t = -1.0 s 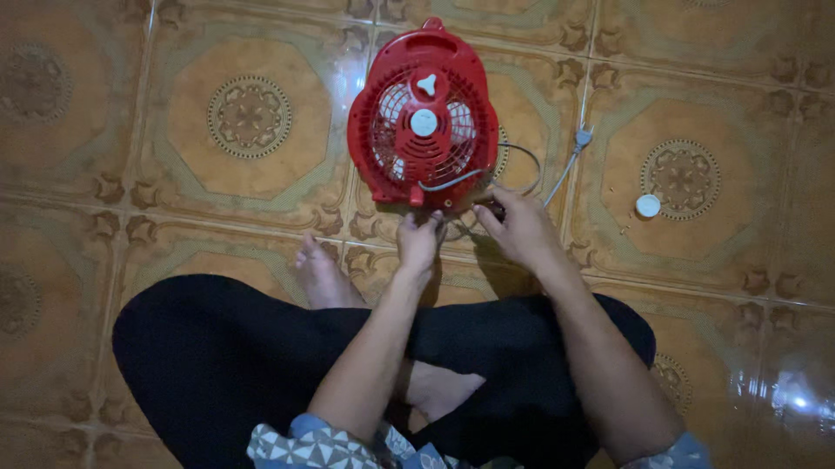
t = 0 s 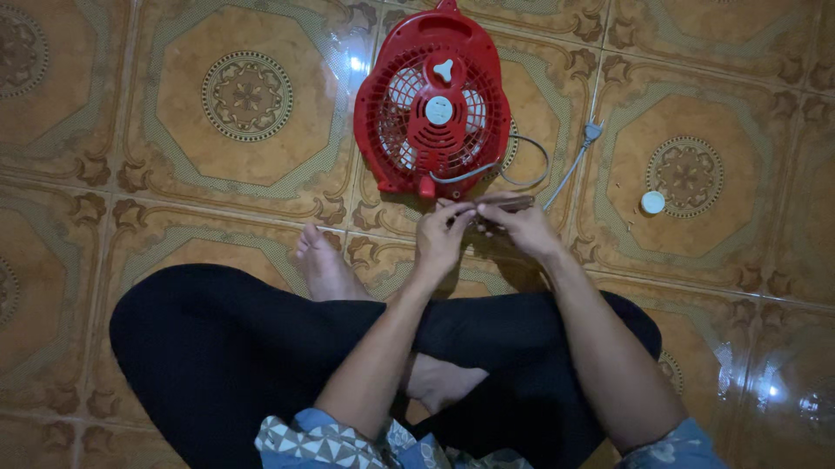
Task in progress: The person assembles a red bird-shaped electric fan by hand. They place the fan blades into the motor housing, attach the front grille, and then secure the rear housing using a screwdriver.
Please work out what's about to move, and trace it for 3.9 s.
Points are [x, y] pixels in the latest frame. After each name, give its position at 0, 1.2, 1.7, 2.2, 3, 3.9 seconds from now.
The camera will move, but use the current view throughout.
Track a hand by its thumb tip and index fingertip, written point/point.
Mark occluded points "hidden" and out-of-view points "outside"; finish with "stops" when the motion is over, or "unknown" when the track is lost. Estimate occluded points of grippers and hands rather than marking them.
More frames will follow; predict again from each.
red bird-shaped electric fan: [433, 107] [436, 106] [448, 103] [453, 119] [446, 133] [448, 134]
brown-handled screwdriver: [501, 205] [486, 197] [484, 186] [486, 192] [474, 198] hidden
left hand: [470, 213]/[470, 206] [438, 210]/[430, 192] [447, 205]/[419, 185] [453, 209]/[407, 182] [442, 208]/[442, 199] [456, 217]/[431, 202]
right hand: [483, 207]/[479, 203] [462, 200]/[475, 192] [460, 191]/[468, 188] [457, 197]/[474, 188] [448, 206]/[459, 176] [451, 192]/[455, 188]

